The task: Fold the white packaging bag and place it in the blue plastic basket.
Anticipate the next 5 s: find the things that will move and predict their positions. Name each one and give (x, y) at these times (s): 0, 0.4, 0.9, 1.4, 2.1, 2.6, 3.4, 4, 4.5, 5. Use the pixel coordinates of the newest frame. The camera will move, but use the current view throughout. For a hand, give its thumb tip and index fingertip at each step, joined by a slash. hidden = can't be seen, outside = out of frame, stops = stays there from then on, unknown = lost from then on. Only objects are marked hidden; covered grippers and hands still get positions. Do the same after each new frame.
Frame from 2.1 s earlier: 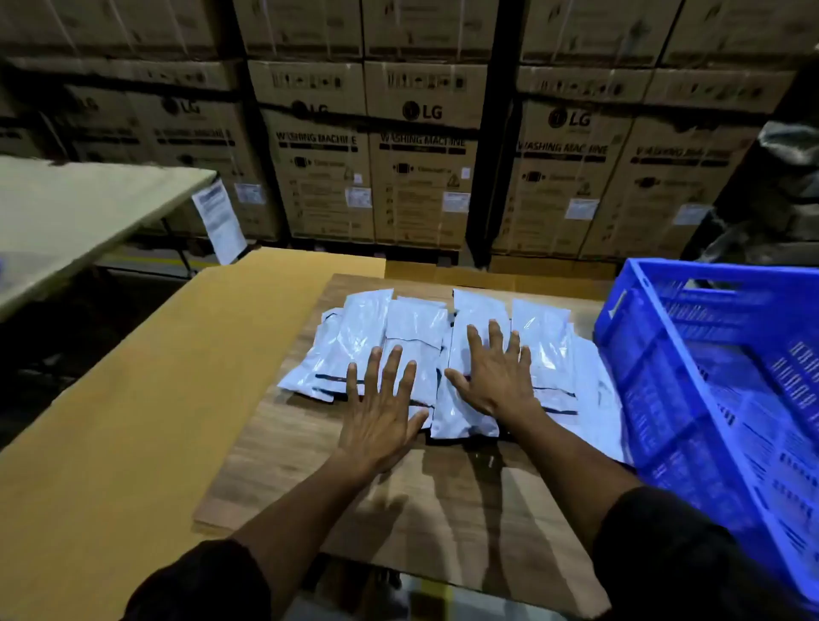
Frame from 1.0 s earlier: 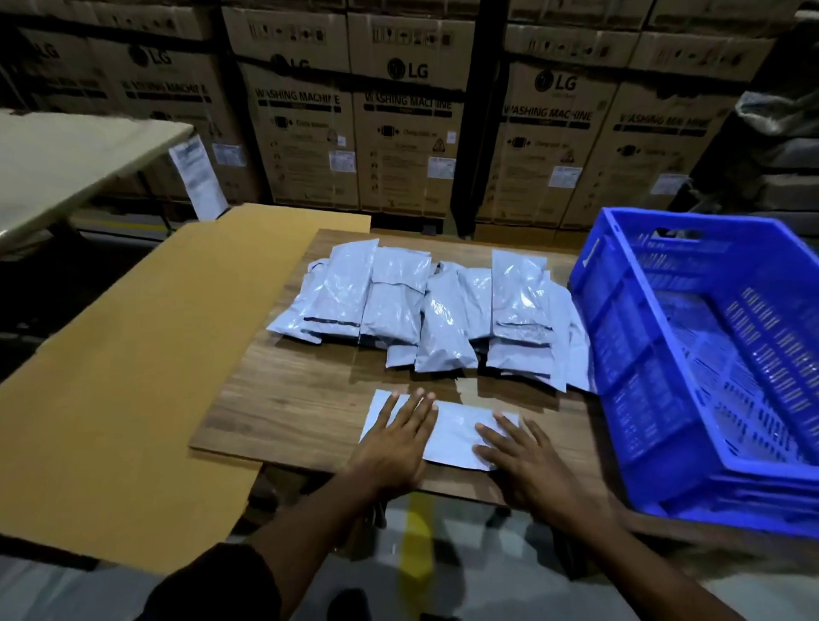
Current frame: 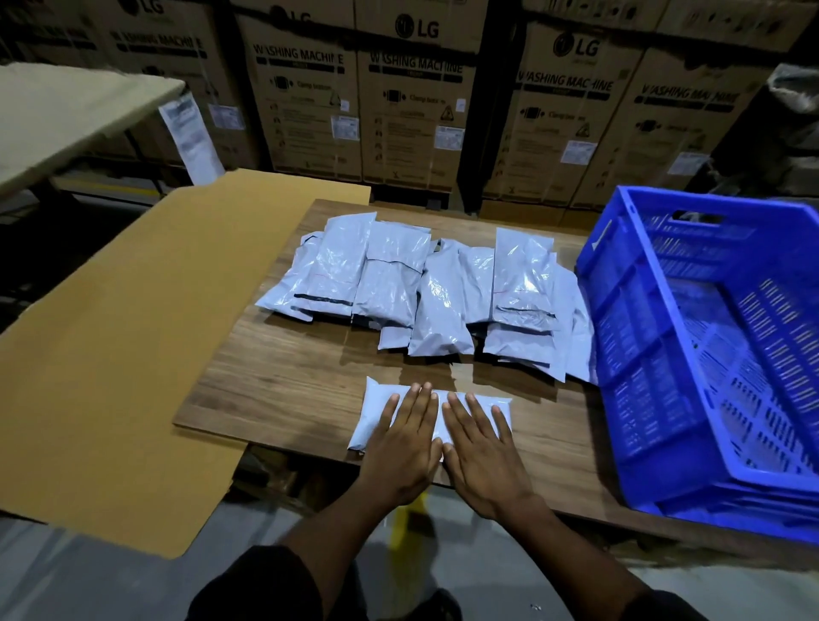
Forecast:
white plastic packaging bag: (431, 419) (433, 424) (438, 427) (444, 427) (430, 427) (426, 426) (432, 420) (417, 407) (443, 429) (436, 438)
left hand: (434, 438)/(429, 397) (412, 425)/(398, 392) (402, 431)/(401, 399) (406, 426)/(400, 394) (419, 436)/(403, 398) (413, 408)/(399, 392) (424, 450)/(407, 393) (392, 414)/(392, 368) (422, 456)/(418, 417) (431, 438)/(431, 408)
right hand: (448, 444)/(449, 408) (448, 444)/(447, 405) (414, 428)/(415, 394) (481, 435)/(498, 399) (437, 440)/(451, 404) (443, 432)/(450, 396) (446, 451)/(450, 452) (447, 442)/(437, 431) (489, 404)/(472, 392) (443, 447)/(438, 413)

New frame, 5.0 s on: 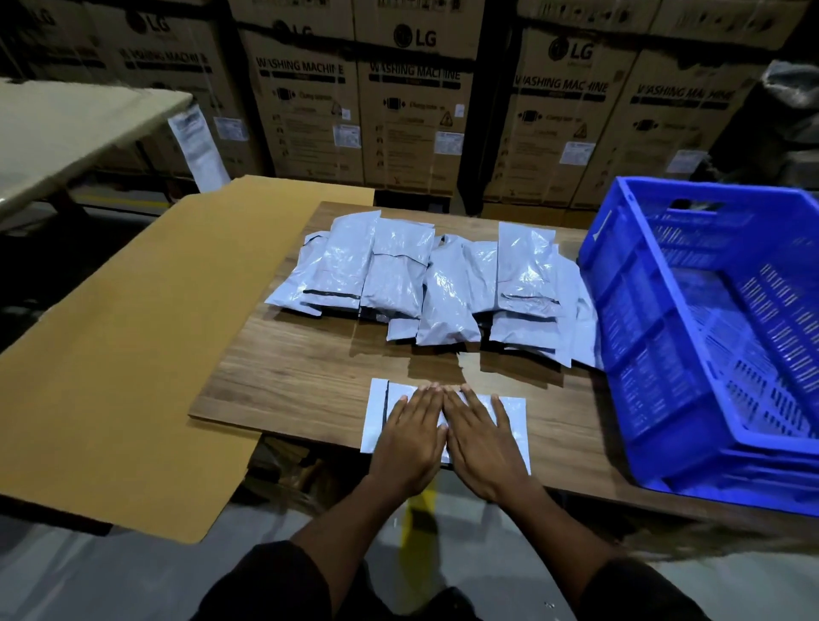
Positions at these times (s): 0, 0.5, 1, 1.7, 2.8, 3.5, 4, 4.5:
white plastic packaging bag: (445, 424) (451, 428) (445, 426) (445, 423) (444, 410) (454, 416) (468, 420) (464, 422)
left hand: (441, 423)/(440, 395) (441, 439)/(423, 399) (433, 419)/(428, 404) (434, 428)/(416, 385) (427, 431)/(432, 390) (432, 416)/(429, 363) (445, 420)/(436, 414) (447, 428)/(444, 396)
right hand: (453, 432)/(447, 401) (481, 438)/(498, 400) (437, 444)/(436, 415) (465, 461)/(470, 447) (467, 438)/(468, 436) (493, 412)/(470, 405) (459, 428)/(450, 394) (471, 430)/(470, 388)

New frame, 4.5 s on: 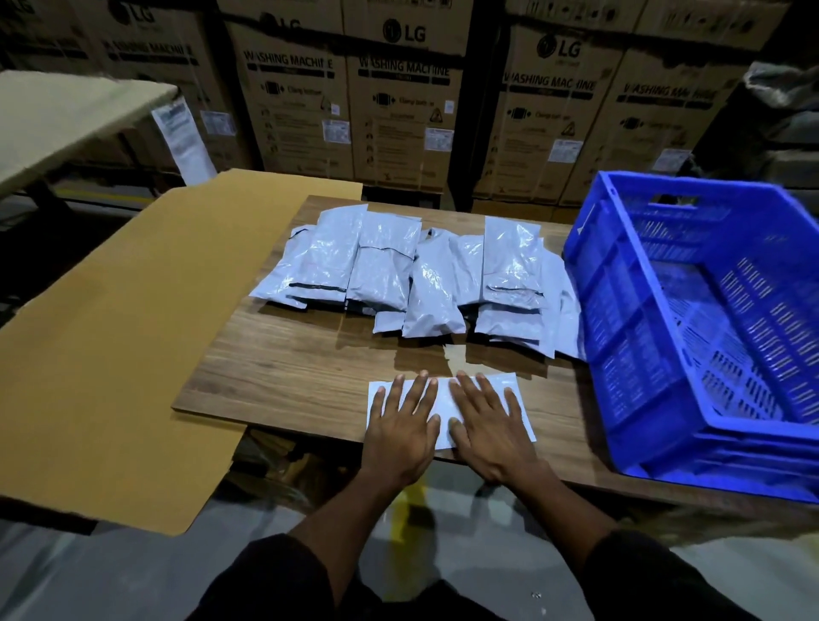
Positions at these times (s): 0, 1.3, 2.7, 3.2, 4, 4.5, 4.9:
white plastic packaging bag: (449, 412) (445, 414) (508, 362) (793, 215) (642, 316) stops
left hand: (432, 418)/(430, 388) (432, 430)/(424, 382) (421, 383)/(408, 333) (529, 422)/(514, 398) (542, 414)/(529, 388) stops
right hand: (455, 419)/(455, 379) (461, 457)/(471, 402) (519, 383)/(496, 352) (783, 234)/(784, 198) (634, 338)/(623, 319) (640, 308)/(645, 289) (641, 331)/(632, 316)

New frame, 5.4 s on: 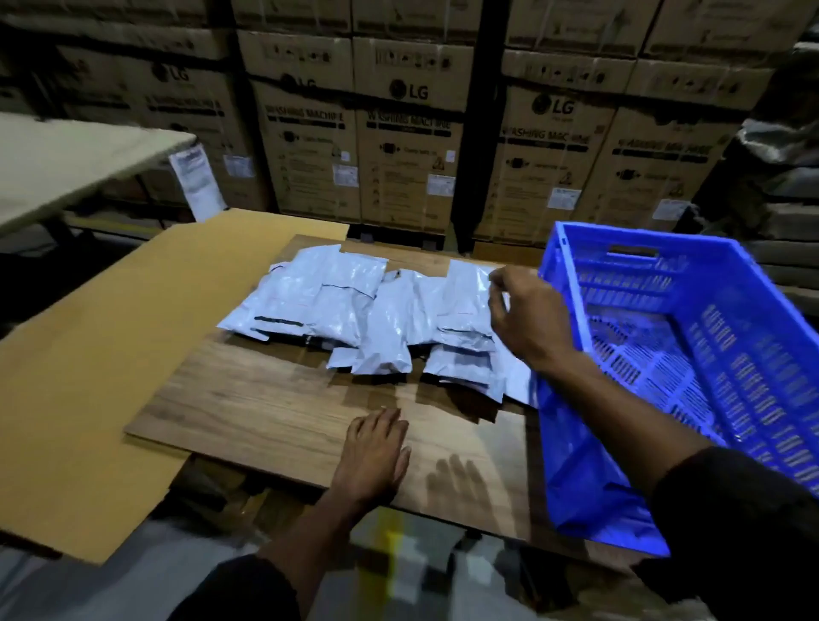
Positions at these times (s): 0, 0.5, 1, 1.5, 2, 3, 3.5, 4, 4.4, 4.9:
white plastic packaging bag: (386, 327) (389, 319) (398, 324) (408, 372) (383, 408) (377, 426) (380, 427) stops
white plastic packaging bag: (338, 312) (338, 312) (334, 334) (320, 358) (301, 351) stops
left hand: (406, 454)/(400, 436) (328, 424)/(329, 404) (323, 412)/(315, 375) (347, 404)/(345, 375) (339, 372)/(341, 354) (372, 436)/(369, 415) (368, 432)/(375, 406) (367, 437)/(374, 411) (370, 440)/(375, 414) (343, 425)/(351, 400)
right hand: (495, 288)/(493, 281) (363, 347)/(380, 311) (403, 353)/(414, 318) (417, 411)/(419, 372) (409, 445)/(388, 402) (385, 449)/(397, 414) (387, 438)/(396, 413) (385, 442)/(395, 417) (386, 443)/(396, 420) (370, 441)/(386, 417)

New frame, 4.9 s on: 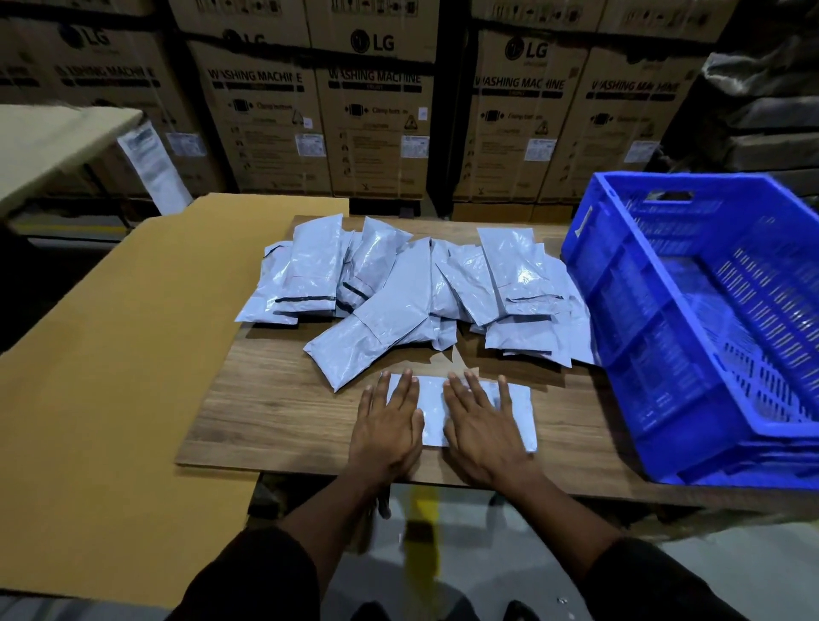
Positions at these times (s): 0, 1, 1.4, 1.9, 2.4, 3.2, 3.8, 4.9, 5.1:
white plastic packaging bag: (458, 412) (453, 413) (449, 414) (456, 415) (451, 407) (466, 431) (458, 428) stops
left hand: (416, 414)/(412, 387) (437, 409)/(436, 391) (429, 417)/(425, 392) (432, 419)/(425, 388) (422, 435)/(423, 404) (435, 446)/(425, 405) (438, 428)/(439, 406) (445, 419)/(429, 401) (432, 426)/(428, 406)
right hand: (451, 427)/(453, 399) (449, 417)/(448, 389) (447, 425)/(454, 398) (476, 458)/(479, 412) (476, 435)/(475, 424) (510, 414)/(499, 421) (460, 452)/(452, 407) (471, 435)/(470, 400) (450, 439)/(447, 410)

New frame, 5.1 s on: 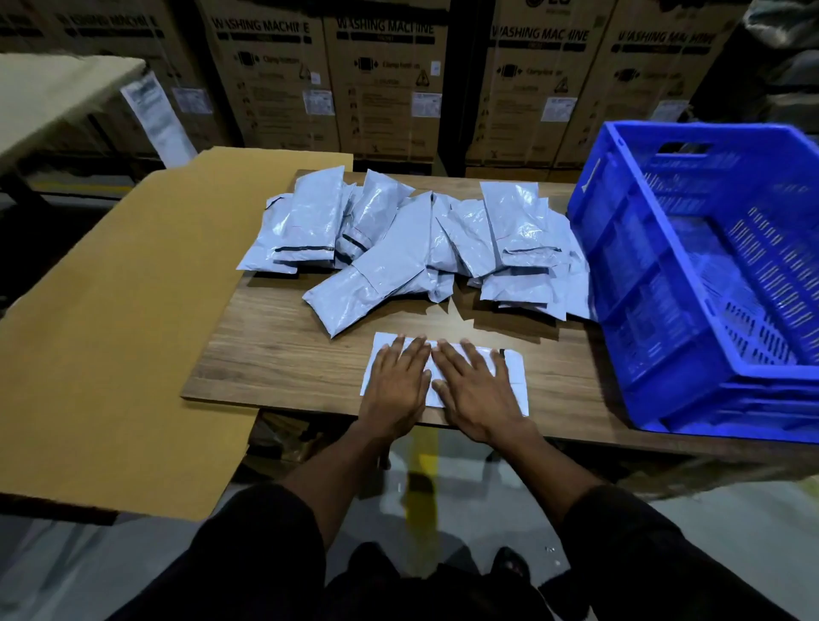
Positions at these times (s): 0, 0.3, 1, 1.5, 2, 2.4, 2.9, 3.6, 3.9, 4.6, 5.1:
white plastic packaging bag: (445, 375) (448, 376) (446, 361) (458, 367) (527, 292) (745, 162) (716, 271) (656, 290) (658, 288) hidden hidden
left hand: (425, 371)/(422, 353) (424, 382)/(421, 348) (404, 389)/(415, 358) (408, 359)/(430, 338) (441, 360)/(423, 314) (508, 371)/(493, 343) (522, 366)/(498, 351) (529, 361)/(501, 334) (531, 360)/(502, 331) (524, 362)/(500, 339) (459, 362)/(454, 350)
right hand: (440, 382)/(440, 357) (457, 400)/(463, 355) (476, 391)/(477, 387) (467, 404)/(457, 411) (534, 318)/(511, 290) (752, 181)/(732, 151) (714, 282)/(702, 274) (647, 291)/(642, 235) (661, 283)/(642, 270) (692, 256)/(691, 241) (523, 222)/(532, 212)

